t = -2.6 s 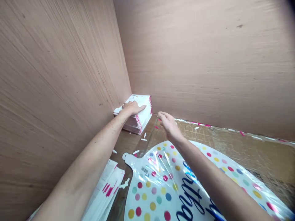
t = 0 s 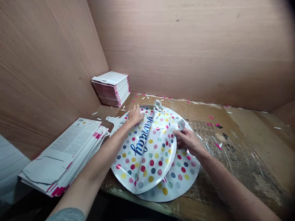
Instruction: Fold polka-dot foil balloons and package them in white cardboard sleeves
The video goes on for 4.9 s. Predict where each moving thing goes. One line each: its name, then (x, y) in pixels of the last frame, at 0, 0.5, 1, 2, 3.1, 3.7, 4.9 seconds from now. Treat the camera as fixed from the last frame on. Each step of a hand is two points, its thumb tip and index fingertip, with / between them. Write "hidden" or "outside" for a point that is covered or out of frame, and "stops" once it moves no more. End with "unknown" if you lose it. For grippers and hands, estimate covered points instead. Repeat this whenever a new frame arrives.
polka-dot foil birthday balloon: (150, 147) (150, 144) (146, 147) (162, 150) (158, 148) (168, 128) (167, 131)
left hand: (144, 113)/(142, 108) (130, 97)/(142, 101) (123, 104)/(133, 104) (153, 173)/(147, 183) (162, 146)/(156, 129) (149, 127)/(149, 129) (162, 129)/(157, 120)
right hand: (170, 129)/(173, 135) (150, 105)/(144, 104) (150, 111)/(147, 110) (168, 150)/(167, 139) (188, 164)/(177, 152) (178, 127)/(181, 130) (183, 140)/(184, 128)

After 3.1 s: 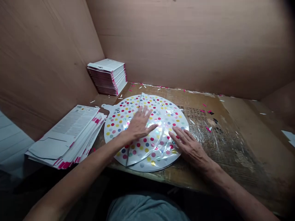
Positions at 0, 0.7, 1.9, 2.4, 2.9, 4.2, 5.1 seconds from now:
polka-dot foil birthday balloon: (153, 132) (163, 114) (163, 117) (167, 118) (167, 131) (143, 126) (152, 125)
left hand: (157, 128)/(151, 115) (145, 113)/(145, 116) (157, 116)/(153, 108) (154, 107)/(148, 105) (152, 136)/(156, 132) (137, 127)/(135, 119) (142, 122)/(139, 120)
right hand: (180, 144)/(170, 134) (173, 113)/(175, 116) (176, 125)/(178, 114) (194, 130)/(187, 129) (160, 161)/(156, 133) (144, 128)/(144, 123) (159, 118)/(162, 120)

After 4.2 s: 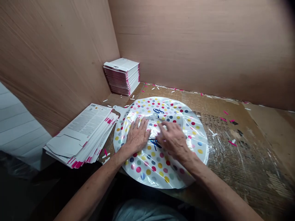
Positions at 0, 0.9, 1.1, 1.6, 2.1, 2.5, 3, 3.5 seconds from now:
polka-dot foil birthday balloon: (156, 130) (164, 130) (164, 128) (163, 137) (169, 145) (171, 145) (171, 156) (170, 167)
white cardboard sleeve: (79, 130) (79, 130) (79, 130) (79, 130) (84, 128) (82, 131) (146, 138) (148, 141)
left hand: (149, 130)/(147, 121) (154, 126)/(151, 123) (154, 125)/(152, 124) (158, 129)/(159, 127) (98, 132)/(93, 135) (110, 126)/(110, 129) (149, 149)/(145, 140) (150, 152)/(147, 144)
right hand: (157, 133)/(157, 127) (173, 123)/(176, 125) (161, 122)/(164, 118) (157, 133)/(157, 126) (164, 133)/(171, 137) (168, 133)/(173, 138) (172, 141)/(176, 147) (168, 154)/(171, 157)

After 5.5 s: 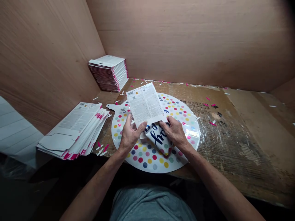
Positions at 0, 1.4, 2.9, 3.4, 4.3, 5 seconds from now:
polka-dot foil birthday balloon: (159, 139) (149, 130) hidden hidden hidden hidden
white cardboard sleeve: (146, 106) (148, 117) (171, 147) (171, 145) (162, 127) (125, 78)
left hand: (148, 123)/(139, 113) (137, 118)/(155, 119) (174, 148)/(176, 139) (170, 191)/(167, 168) (156, 134)/(154, 134) (114, 88)/(113, 96)
right hand: (161, 121)/(166, 126) (150, 141)/(144, 133) (174, 173)/(180, 173) (178, 177)/(174, 169) (163, 147)/(159, 142) (131, 126)/(132, 130)

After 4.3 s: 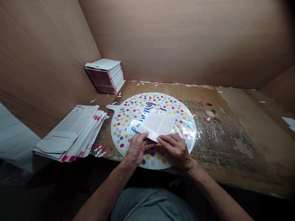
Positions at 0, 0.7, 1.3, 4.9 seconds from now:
white cardboard sleeve: (157, 126) (124, 85) (103, 64) (103, 64)
left hand: (151, 132)/(150, 133) (109, 89)/(109, 97) (108, 76)/(107, 74) (125, 125)/(117, 137)
right hand: (159, 144)/(155, 140) (127, 126)/(128, 130) (131, 122)/(132, 128) (133, 101)/(133, 102)

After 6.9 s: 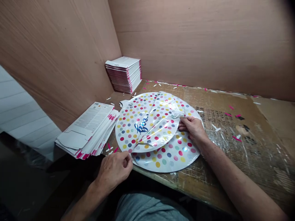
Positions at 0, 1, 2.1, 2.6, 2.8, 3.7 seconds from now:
polka-dot foil birthday balloon: (164, 130) (164, 131) (176, 131) (192, 145) (176, 144) (178, 116)
left hand: (128, 155)/(129, 157) (134, 153)/(137, 153) (159, 137)/(150, 139) (182, 113)/(178, 113) (155, 154)/(142, 153) unknown
right hand: (179, 116)/(180, 121) (163, 108)/(163, 102) (151, 172)/(145, 167) (143, 166)/(140, 156) unknown

